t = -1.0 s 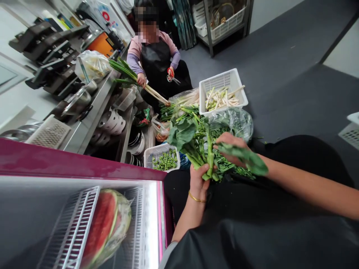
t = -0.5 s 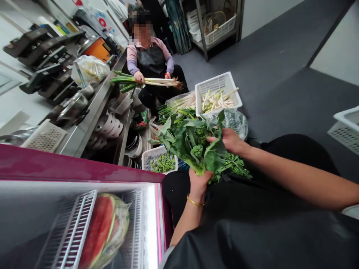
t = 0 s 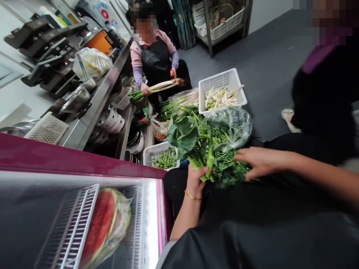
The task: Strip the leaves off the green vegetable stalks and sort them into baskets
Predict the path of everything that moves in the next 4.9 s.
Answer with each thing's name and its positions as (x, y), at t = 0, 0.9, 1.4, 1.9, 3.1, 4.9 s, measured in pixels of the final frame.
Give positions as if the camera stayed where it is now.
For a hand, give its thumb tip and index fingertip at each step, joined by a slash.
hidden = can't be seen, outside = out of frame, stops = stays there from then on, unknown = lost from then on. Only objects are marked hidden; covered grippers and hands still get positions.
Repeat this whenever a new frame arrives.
bunch of leafy broccolini stalks: (195, 146) (194, 148) (194, 149) (202, 147) (201, 145) (224, 133)
right hand: (238, 175)/(235, 165) (221, 169)/(224, 169) (219, 150)/(231, 156) (220, 140)/(223, 147) (213, 133)/(218, 137) unknown

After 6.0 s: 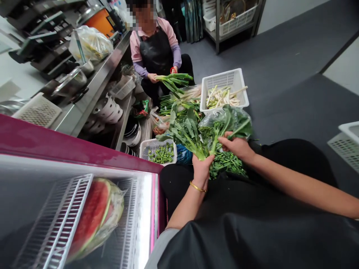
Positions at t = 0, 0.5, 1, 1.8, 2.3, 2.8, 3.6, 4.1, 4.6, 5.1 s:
bunch of leafy broccolini stalks: (197, 137) (197, 137) (199, 143) (202, 140) (207, 137) (199, 137) (199, 135) (222, 133) (221, 132) (191, 135)
left hand: (214, 154)/(205, 148) (213, 152)/(204, 147) (213, 154)/(208, 150) (213, 154)/(212, 153) (224, 160)/(214, 151) (210, 153)/(206, 149) (217, 152)/(206, 146) (238, 157)/(227, 148) (240, 153)/(230, 146) (214, 151)/(204, 147)
right hand: (216, 141)/(222, 146) (215, 146)/(219, 151) (216, 144)/(220, 147) (227, 143)/(226, 148) (214, 140)/(220, 141) unknown

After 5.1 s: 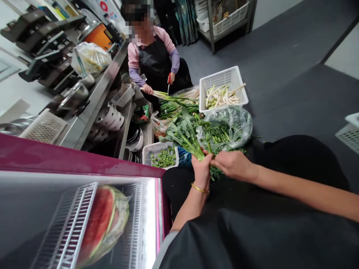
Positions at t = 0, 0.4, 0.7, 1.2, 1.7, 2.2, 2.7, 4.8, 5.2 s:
bunch of leafy broccolini stalks: (190, 137) (190, 137) (194, 136) (199, 139) (199, 137) (198, 140) (193, 139) (193, 142) (185, 147)
left hand: (212, 152)/(203, 148) (214, 155)/(206, 152) (216, 155)/(208, 151) (216, 157)/(208, 149) (216, 156)/(209, 148) (217, 156)/(209, 150) (211, 157)/(206, 156) (212, 155)/(207, 156) (204, 154)/(198, 155)
right hand: (214, 159)/(221, 163) (209, 149)/(217, 154) (220, 152)/(216, 150) (232, 168)/(226, 158) (223, 163)/(225, 160) (224, 147)/(226, 150) (207, 136)/(214, 137) (214, 152)/(220, 157) (214, 155)/(215, 159)

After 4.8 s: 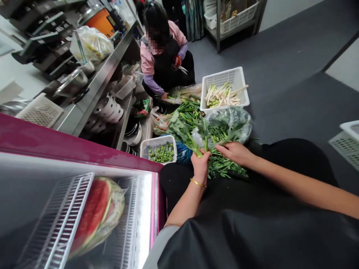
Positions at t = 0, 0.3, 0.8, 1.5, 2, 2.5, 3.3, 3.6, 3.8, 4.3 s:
bunch of leafy broccolini stalks: (194, 139) (185, 144) (195, 145) (196, 138) (196, 146) (193, 142) (206, 145) (206, 145) stops
left hand: (211, 153)/(206, 154) (204, 151)/(197, 152) (209, 153)/(203, 151) (214, 155)/(208, 152) (208, 152)/(202, 151) (212, 152)/(204, 153) (213, 155)/(209, 152) (216, 154)/(211, 153) (210, 149)/(209, 152) (212, 152)/(210, 153)
right hand: (213, 150)/(219, 155) (214, 153)/(214, 158) (214, 171)/(218, 171) (216, 149)/(218, 154) (219, 154)/(219, 158) (209, 156)/(213, 159) (221, 158)/(223, 159) (217, 137)/(225, 144) (221, 162)/(226, 166) (214, 134)/(216, 139)

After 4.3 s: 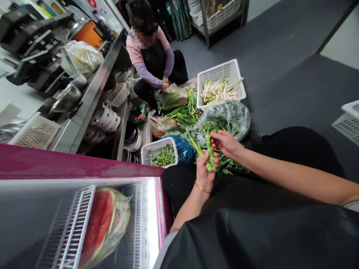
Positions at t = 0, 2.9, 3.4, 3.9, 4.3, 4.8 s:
thick broccolini stalk: hidden (212, 142) (210, 144) (203, 145) (203, 143) (210, 146)
left hand: (209, 152)/(208, 153) (212, 146)/(217, 151) (205, 145)/(215, 152) (197, 143)/(205, 149) (200, 143)/(209, 150) (206, 145)/(211, 151)

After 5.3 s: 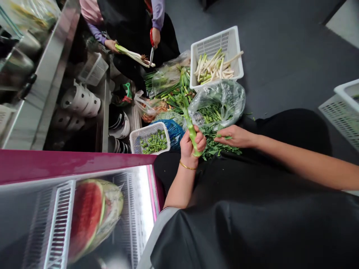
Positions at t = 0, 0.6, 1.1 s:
thick broccolini stalk: (190, 126) (199, 138) (207, 143)
left hand: (192, 127)/(199, 132) (196, 136)/(204, 147) (208, 142)/(214, 147)
right hand: (215, 139)/(226, 142) (223, 145)/(231, 148) (215, 134)/(216, 131)

